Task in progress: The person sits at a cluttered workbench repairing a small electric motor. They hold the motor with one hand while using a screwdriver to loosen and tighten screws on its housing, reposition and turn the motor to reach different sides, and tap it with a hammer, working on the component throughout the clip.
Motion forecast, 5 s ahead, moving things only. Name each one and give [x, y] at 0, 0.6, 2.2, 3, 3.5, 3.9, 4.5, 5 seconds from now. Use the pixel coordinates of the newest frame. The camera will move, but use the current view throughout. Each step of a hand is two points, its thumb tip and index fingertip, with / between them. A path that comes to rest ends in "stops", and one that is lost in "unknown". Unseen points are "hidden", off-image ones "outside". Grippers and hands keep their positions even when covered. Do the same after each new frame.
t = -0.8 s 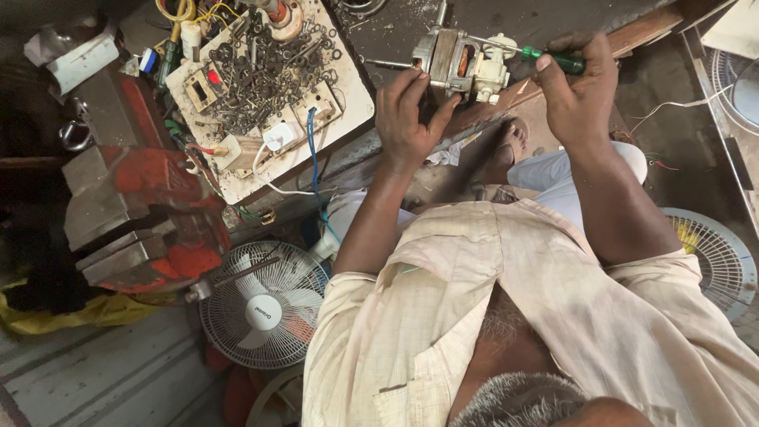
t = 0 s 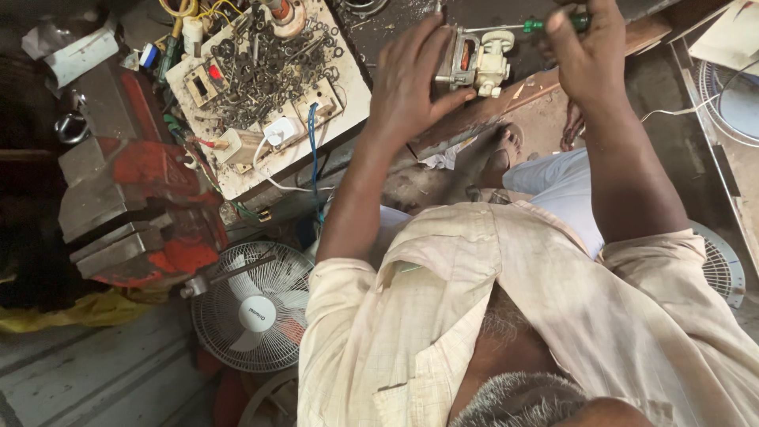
small electric motor with white plastic end: [470, 59] [468, 55] [474, 49] [480, 48] [488, 44] [489, 46] [485, 56] [478, 65]
hammer with dark handle: hidden hidden hidden [567, 33] [580, 11] outside outside [612, 27]
left hand: [471, 93]/[440, 25] [470, 90]/[449, 15] [479, 81]/outside [491, 77]/[443, 12] [504, 78]/[449, 9] [504, 82]/[448, 8] [494, 86]/[448, 14] [485, 96]/[448, 23]
right hand: [551, 11]/[558, 1] [563, 11]/[555, 25] unknown

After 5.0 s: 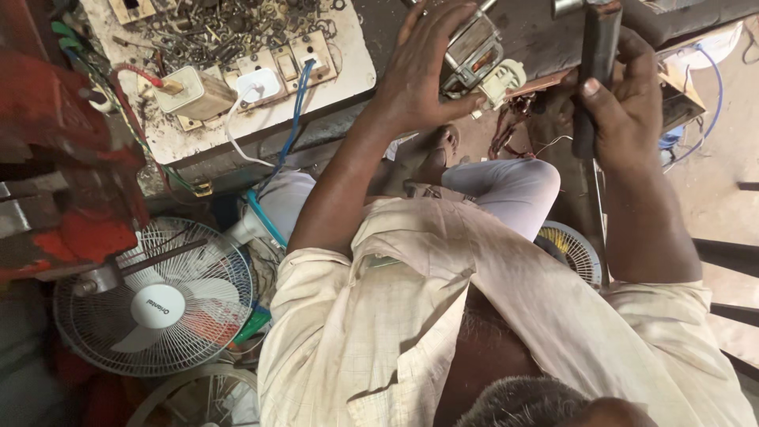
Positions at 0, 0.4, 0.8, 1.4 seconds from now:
small electric motor with white plastic end: [479, 62] [470, 61] [465, 64] [461, 66]
hammer with dark handle: [599, 57] [611, 39] [561, 65] [573, 82]
left hand: [475, 95]/[463, 9] [467, 84]/outside [459, 84]/[458, 1] [453, 84]/[456, 11]
right hand: [581, 84]/[604, 42] [586, 55]/[616, 31] [546, 91]/[564, 53] [570, 92]/[578, 66]

